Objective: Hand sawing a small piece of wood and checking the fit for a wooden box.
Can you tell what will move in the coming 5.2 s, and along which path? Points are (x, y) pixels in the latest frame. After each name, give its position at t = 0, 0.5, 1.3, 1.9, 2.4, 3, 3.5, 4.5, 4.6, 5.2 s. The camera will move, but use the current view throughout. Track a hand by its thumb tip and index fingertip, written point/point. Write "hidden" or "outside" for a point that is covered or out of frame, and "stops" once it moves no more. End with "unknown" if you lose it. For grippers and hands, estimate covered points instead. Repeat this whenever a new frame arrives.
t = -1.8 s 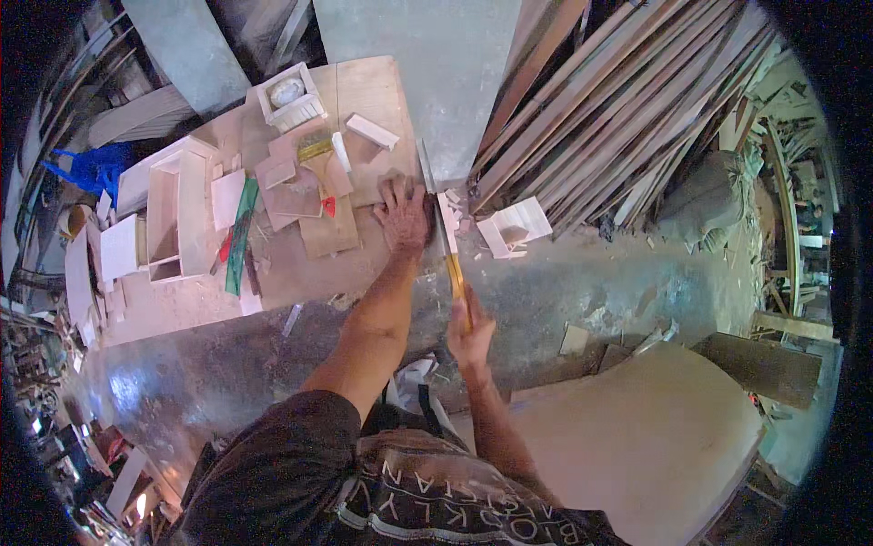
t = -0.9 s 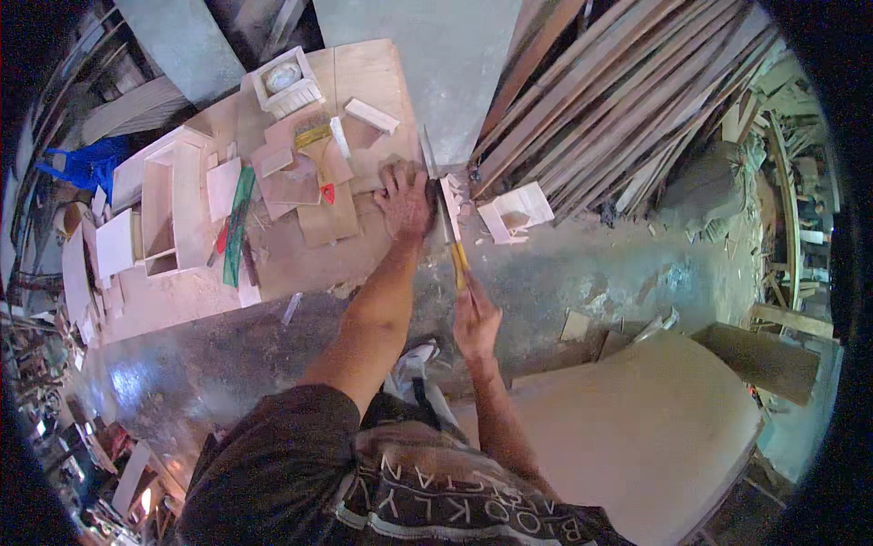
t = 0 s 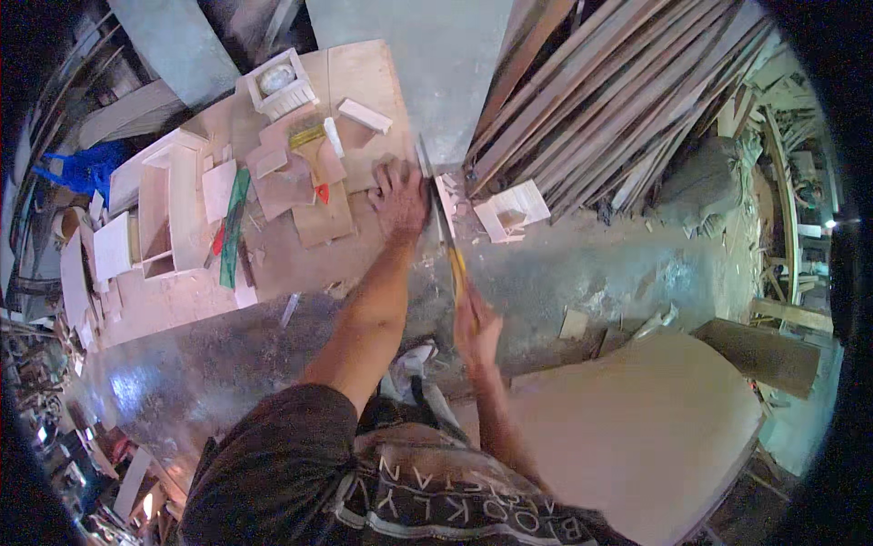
hand saw with yellow handle: (449, 239) (455, 281) (462, 299) (449, 248) (452, 242) (455, 295) (449, 259) (458, 285) stops
left hand: (424, 184)/(415, 172) (422, 181)/(413, 171) (425, 183)/(416, 176) (426, 187)/(417, 170) (420, 187)/(414, 174) (424, 187)/(417, 171) (421, 183)/(413, 173) (426, 188)/(419, 176) (426, 188)/(419, 176) (421, 211)/(420, 181)
right hand: (468, 301)/(469, 284) (470, 341)/(475, 323) (480, 362)/(482, 344) (468, 311)/(473, 294) (467, 302)/(471, 284) (469, 347)/(473, 329) (467, 324)/(471, 306) (474, 349)/(477, 329) (472, 350)/(475, 329) (473, 343)/(476, 322)

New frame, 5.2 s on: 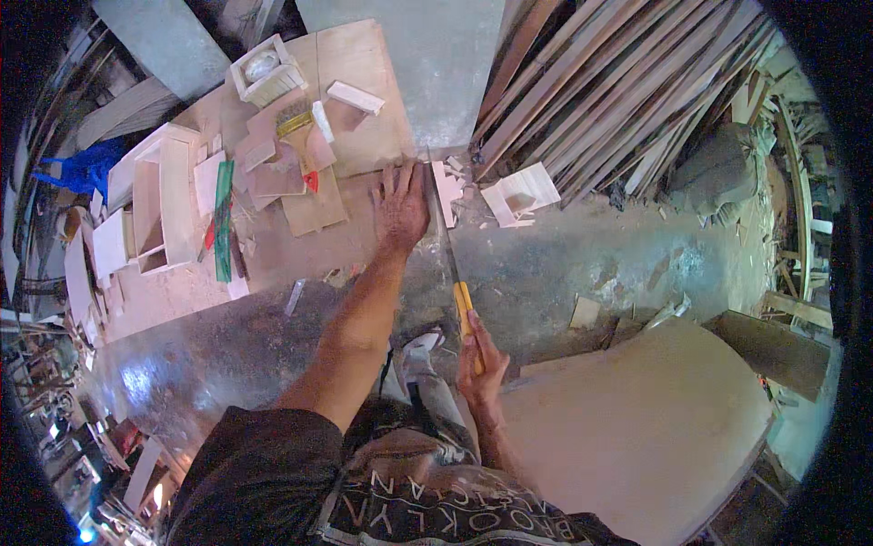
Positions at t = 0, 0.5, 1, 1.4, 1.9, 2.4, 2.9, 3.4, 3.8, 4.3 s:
hand saw with yellow handle: (456, 270) (449, 245) (453, 264) (449, 217) (448, 273) (452, 245) (454, 270) (449, 260) (456, 280) (449, 240)
right hand: (468, 337)/(472, 314) (464, 323)/(467, 304) (466, 326)/(469, 306) (463, 297)/(468, 277) (464, 318)/(471, 296) (463, 321)/(466, 301) (468, 332)/(473, 312) (462, 316)/(466, 295) (470, 335)/(476, 313) (462, 310)/(465, 291)

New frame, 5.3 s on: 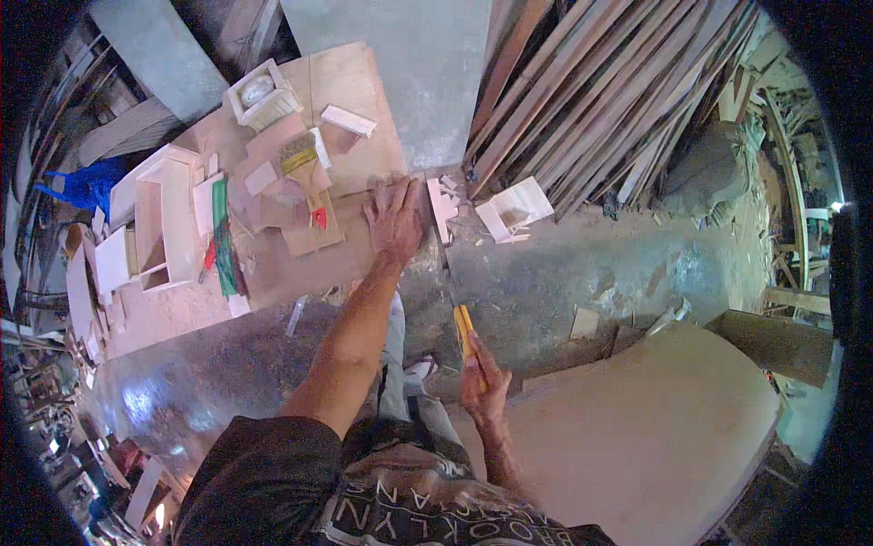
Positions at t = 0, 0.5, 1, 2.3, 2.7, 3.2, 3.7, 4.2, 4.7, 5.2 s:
hand saw with yellow handle: (453, 291) (455, 306) (463, 289) (450, 301) (452, 302) (448, 300) (447, 269) (444, 262) (458, 298) (449, 282)
right hand: (469, 357)/(471, 336) (470, 376)/(473, 353) (478, 356)/(480, 336) (464, 365)/(467, 342) (473, 372)/(477, 348) (466, 348)/(470, 327) (477, 347)/(478, 325) (468, 322)/(470, 304) (479, 350)/(477, 332) (473, 337)/(470, 322)

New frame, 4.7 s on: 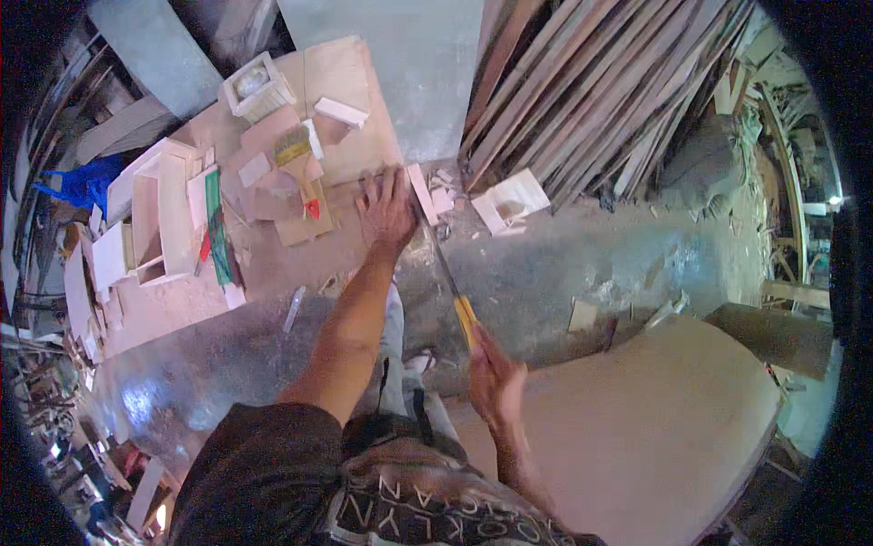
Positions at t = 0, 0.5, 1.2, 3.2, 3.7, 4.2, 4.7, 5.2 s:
hand saw with yellow handle: (452, 283) (442, 268) (449, 258) (340, 117) stops
small rectangular plywood panel: (391, 203) (385, 205) (383, 206) (432, 247) (351, 295) (251, 358) (169, 309) (122, 224)
left hand: (407, 203)/(397, 173) (406, 195)/(396, 163) (399, 201)/(390, 169) (414, 260)/(408, 250) (321, 315)/(327, 295) (228, 368)/(236, 356) (153, 317)/(157, 309) (114, 241)/(122, 229)
right hand: (474, 338)/(472, 319) (468, 324)/(465, 310) (482, 310)/(484, 290) (433, 221)/(434, 218) (360, 262)/(361, 253) (250, 333)/(239, 317) (173, 285)/(164, 268) (129, 232)/(130, 224)

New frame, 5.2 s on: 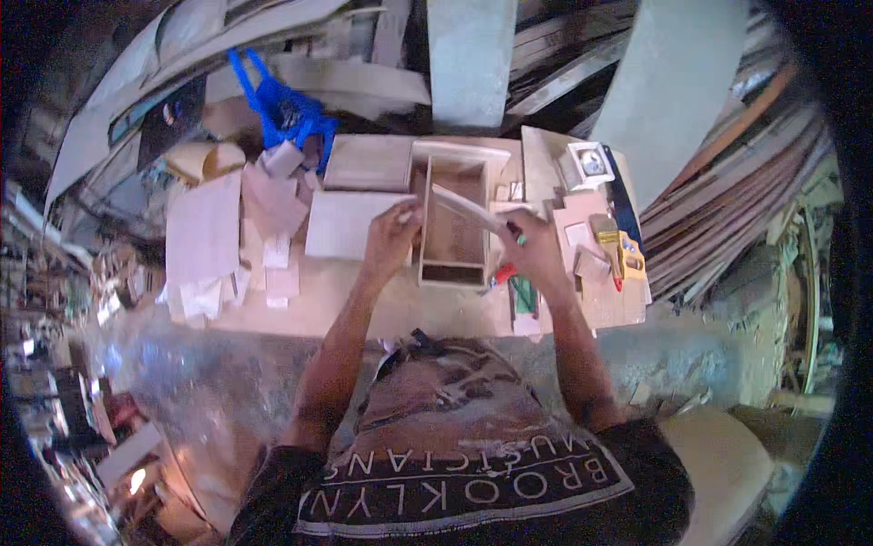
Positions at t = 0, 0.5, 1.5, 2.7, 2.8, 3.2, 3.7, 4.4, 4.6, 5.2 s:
small rectangular plywood panel: (464, 210) (457, 196) (463, 203) (464, 195) (461, 194) (456, 198) (457, 208) (455, 213) (456, 218) (458, 238)
left hand: (423, 217)/(427, 208) (441, 205)/(443, 209) (446, 190)/(449, 183) (441, 195)/(451, 182) (439, 196)/(449, 183) (436, 198)/(436, 187) (440, 209)/(435, 203) (435, 213)/(434, 205) (435, 219)/(437, 208) (446, 226)/(447, 223)
right hand: (499, 232)/(500, 224) (506, 231)/(507, 217) (497, 195)/(499, 168) (504, 186)/(494, 192) (503, 185)/(493, 191) (496, 187)/(487, 193) (494, 201)/(488, 209) (486, 218)/(482, 206) (486, 225)/(484, 217) (474, 237)/(476, 234)

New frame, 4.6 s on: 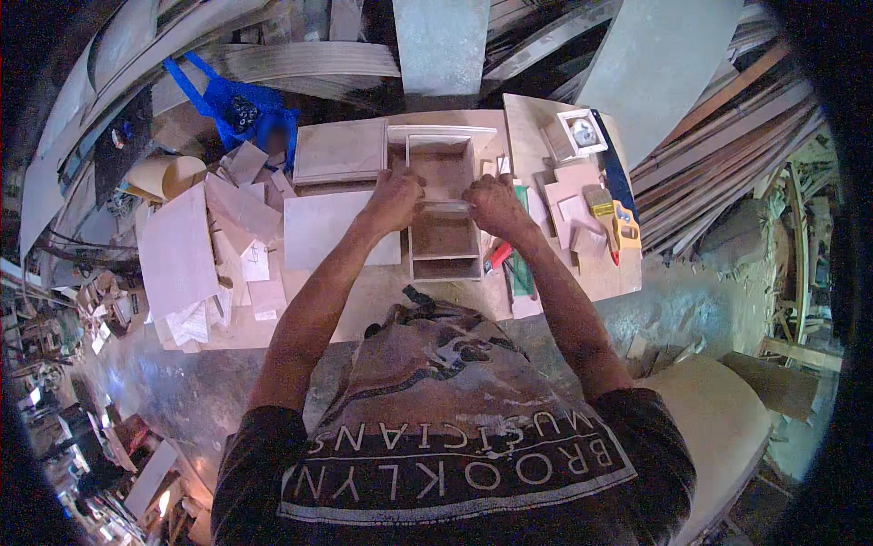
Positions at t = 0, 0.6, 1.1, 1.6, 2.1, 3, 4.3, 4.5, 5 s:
small rectangular plywood panel: (442, 205) (446, 225) (444, 224) stops
left hand: (419, 207)/(419, 195) (431, 212)/(431, 208) (433, 208)/(433, 202) (426, 214)/(426, 210) (405, 200)/(404, 186) (416, 217)/(425, 204) (416, 216)/(424, 200) (418, 218)/(425, 204) (435, 260)/(426, 251)
right hand: (474, 208)/(471, 199) (462, 220)/(463, 217) (461, 219)/(462, 217) (459, 226)/(462, 216) (483, 205)/(484, 184) (466, 222)/(465, 217) stops

